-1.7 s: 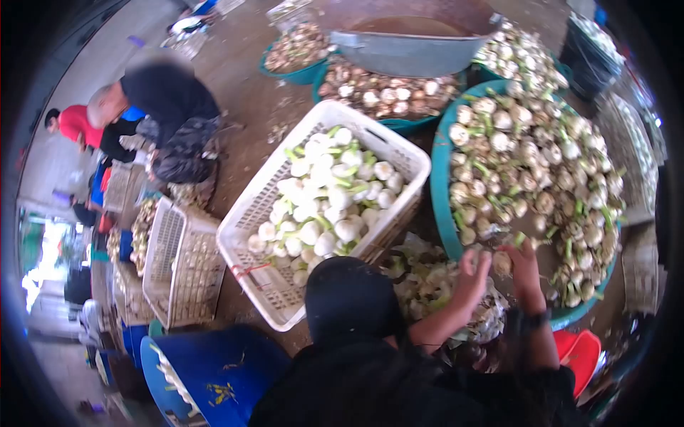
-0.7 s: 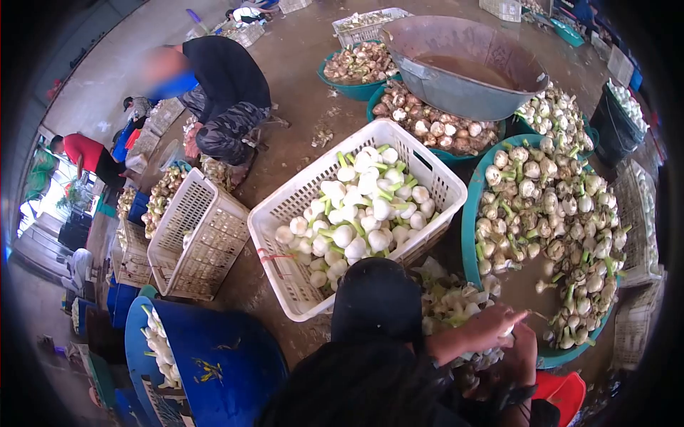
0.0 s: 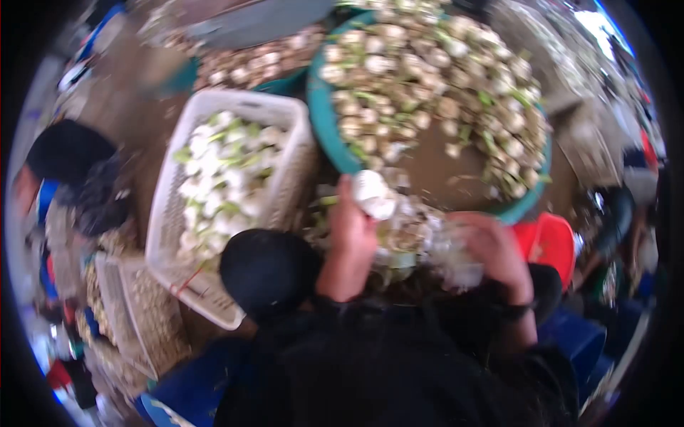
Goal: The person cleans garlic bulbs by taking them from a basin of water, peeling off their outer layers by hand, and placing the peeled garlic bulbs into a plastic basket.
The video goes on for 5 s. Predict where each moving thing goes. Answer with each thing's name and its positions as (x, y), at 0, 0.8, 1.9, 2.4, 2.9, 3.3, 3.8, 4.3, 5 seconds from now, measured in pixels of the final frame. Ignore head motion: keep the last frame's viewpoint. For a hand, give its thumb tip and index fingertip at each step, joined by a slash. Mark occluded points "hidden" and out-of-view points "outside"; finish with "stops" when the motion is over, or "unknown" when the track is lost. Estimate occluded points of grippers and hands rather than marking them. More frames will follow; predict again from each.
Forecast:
garlic bulb with green stem: (395, 179) (395, 179) (392, 183) (393, 202) (406, 200) (360, 186) (582, 237) hidden hidden
garlic bulb with green stem: hidden hidden hidden hidden hidden hidden hidden (393, 164) (390, 202)
left hand: (342, 172)/(363, 173) (337, 174)/(347, 182) (384, 162)/(388, 176) (395, 182)/(402, 174) (405, 208)/(416, 195) (346, 173)/(359, 180) (419, 233)/(403, 222) (383, 169)/(361, 170) (386, 176)/(396, 179)
right hand: (461, 240)/(458, 227) (386, 210)/(393, 208) (408, 186)/(406, 187) (410, 206)/(401, 211) (422, 192)/(410, 195) (492, 227)/(474, 214) (491, 137)/(460, 126) (406, 165)/(408, 174) (406, 220)/(412, 218)

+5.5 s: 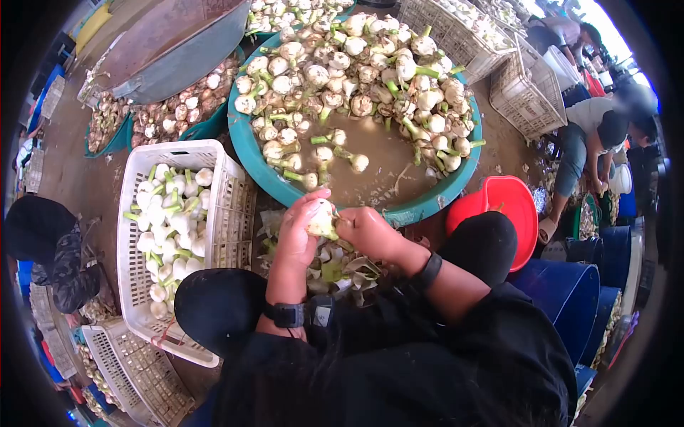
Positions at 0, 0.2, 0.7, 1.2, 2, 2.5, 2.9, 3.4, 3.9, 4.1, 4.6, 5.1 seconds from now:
garlic bulb with green stem: (321, 218) (319, 213) (338, 212) (320, 222) (298, 211) (288, 214) (299, 221) hidden hidden hidden hidden hidden
garlic bulb with green stem: (359, 163) (359, 163) (359, 163) (359, 163) (359, 163) (359, 163) (359, 163) (371, 163) (299, 205) (315, 217) (339, 209) (280, 197)
left hand: (313, 200)/(326, 189) (310, 196)/(326, 184) (333, 233)/(343, 204) (304, 206)/(299, 198) (277, 200)/(271, 211) (261, 206)/(261, 216) (281, 211)/(276, 230) (178, 247)/(207, 228) (292, 190)/(296, 191) (313, 200)/(315, 201) (331, 222)/(336, 194) (265, 204)/(281, 204)
right hand: (335, 220)/(341, 229) (337, 230)/(335, 232) (349, 202)/(342, 208) (346, 240)/(343, 239) (352, 250)/(348, 247) (341, 265)/(336, 257) (320, 214)/(325, 217) (362, 165)/(371, 160) (321, 212)/(319, 202) (338, 229)/(340, 225) (350, 194)/(342, 202) (438, 182)/(423, 177)

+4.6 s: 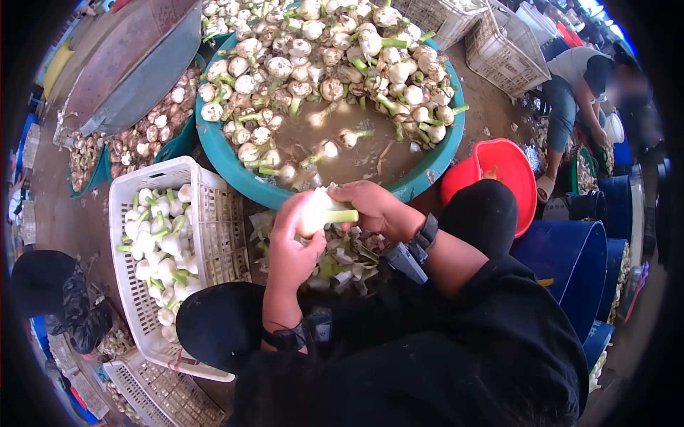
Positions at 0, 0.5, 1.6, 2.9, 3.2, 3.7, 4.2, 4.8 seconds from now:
garlic bulb with green stem: (311, 213) (255, 207) hidden hidden hidden hidden hidden hidden
garlic bulb with green stem: (348, 139) (348, 139) (371, 149) (310, 198) (264, 207) (279, 199) hidden hidden
garlic bulb with green stem: (327, 151) (327, 151) (327, 151) (327, 151) (327, 151) (327, 151) (299, 177) (270, 204)
left hand: (313, 221)/(312, 191) (245, 213)/(262, 210) (222, 213)/(227, 211) (311, 215)/(308, 201) (239, 210)/(251, 206) (275, 206)/(264, 204) (149, 283)/(157, 255) (258, 196)/(258, 193)
right hand: (330, 187)/(323, 196) (419, 163)/(401, 161) (376, 148)/(380, 144) (326, 180)/(312, 187) (401, 157)/(379, 147) (300, 197)/(310, 198) (299, 186)/(297, 177) (283, 212)/(277, 202)

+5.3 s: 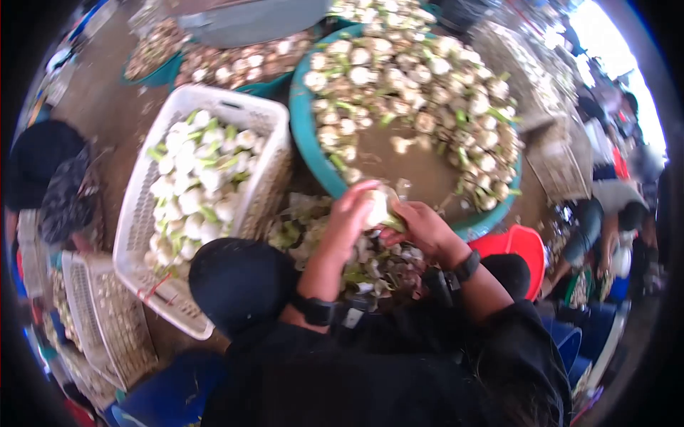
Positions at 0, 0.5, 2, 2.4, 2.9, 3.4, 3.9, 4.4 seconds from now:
garlic bulb with green stem: (400, 144) (400, 144) (400, 144) (379, 158) (367, 193) (393, 202) (394, 204) (336, 197)
left hand: (375, 196)/(377, 181) (389, 220)/(402, 199) (229, 195)/(265, 187) (345, 173)/(342, 177) (369, 183)/(364, 186) (394, 211)/(386, 199) (383, 201)/(384, 192) (318, 181)/(335, 181)
right hand: (393, 201)/(386, 217) (411, 200)/(403, 201) (406, 152)/(406, 142) (384, 159)/(384, 165) (372, 214)/(375, 220) (403, 205)/(400, 215) (424, 211)/(409, 214) (418, 237)/(414, 221)

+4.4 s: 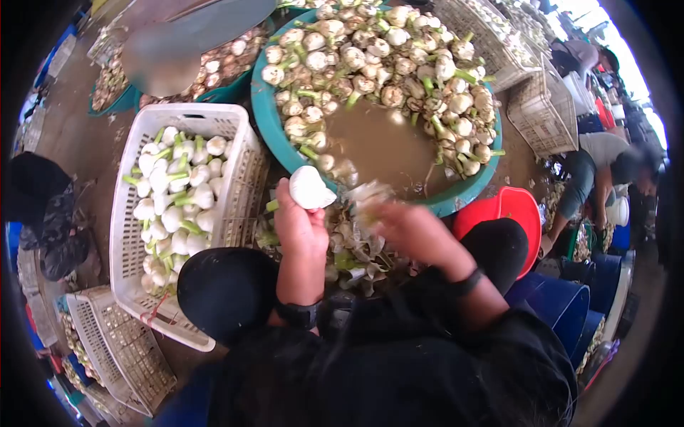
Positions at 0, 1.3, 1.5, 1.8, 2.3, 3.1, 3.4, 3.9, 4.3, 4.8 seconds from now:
garlic bulb with green stem: (344, 171) (320, 193) (342, 203) (352, 208) (366, 193) hidden hidden hidden hidden hidden
garlic bulb with green stem: hidden hidden (328, 143) (328, 143) (328, 143) (317, 141) (321, 163) (333, 192) (350, 195) (335, 169)
left hand: (283, 176)/(301, 173) (321, 168)/(320, 167) (347, 179)/(346, 181) (358, 186)/(360, 186) (366, 204)/(372, 182) (237, 188)/(252, 181) (291, 168)/(297, 172) (342, 175)/(336, 171) (357, 182)/(352, 170) (318, 173)/(321, 165)
right hand: (395, 217)/(389, 201) (348, 193)/(349, 186) (365, 208)/(373, 206) (369, 210)/(371, 212) (379, 179)/(369, 187) (321, 142)/(323, 138) (323, 148)/(326, 142) (357, 198)/(364, 202) (370, 191)/(372, 192) (387, 214)/(378, 212)

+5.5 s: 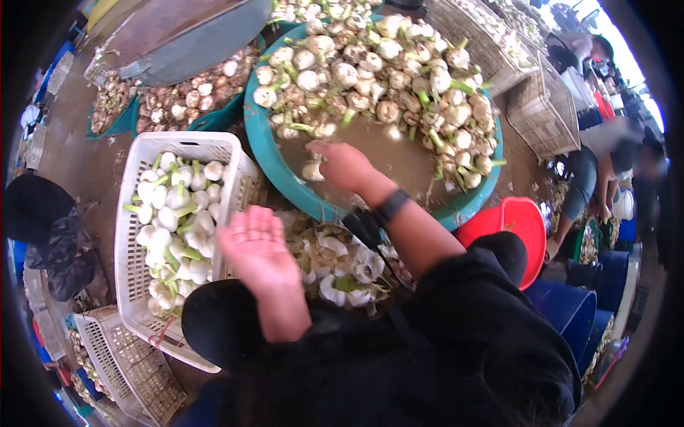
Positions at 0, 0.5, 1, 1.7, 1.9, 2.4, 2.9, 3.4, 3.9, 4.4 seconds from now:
garlic bulb with green stem: (313, 170) (314, 188) (340, 213) (368, 217) (341, 205) (352, 220) (299, 216) hidden hidden hidden
garlic bulb with green stem: (393, 132) (393, 132) (393, 132) (393, 132) (393, 132) (393, 132) (393, 132) (398, 171) (335, 224) (351, 215)
left hand: (221, 224)/(241, 209) (298, 188)/(308, 192) (325, 200)/(333, 188) (361, 226)/(363, 205) (326, 207)/(319, 199) (340, 213)/(330, 203) (276, 213)/(293, 217) (303, 217)/(292, 210) (335, 196)/(334, 210) (356, 221)/(349, 191)
right hand: (325, 164)/(315, 152) (331, 196)/(340, 204) (355, 210)/(346, 227) (377, 204)/(372, 211) (370, 253)/(362, 245) (368, 223)/(361, 212) (387, 265)/(390, 261) (391, 173)/(400, 157) (355, 235)/(356, 231) (364, 218)/(361, 226)

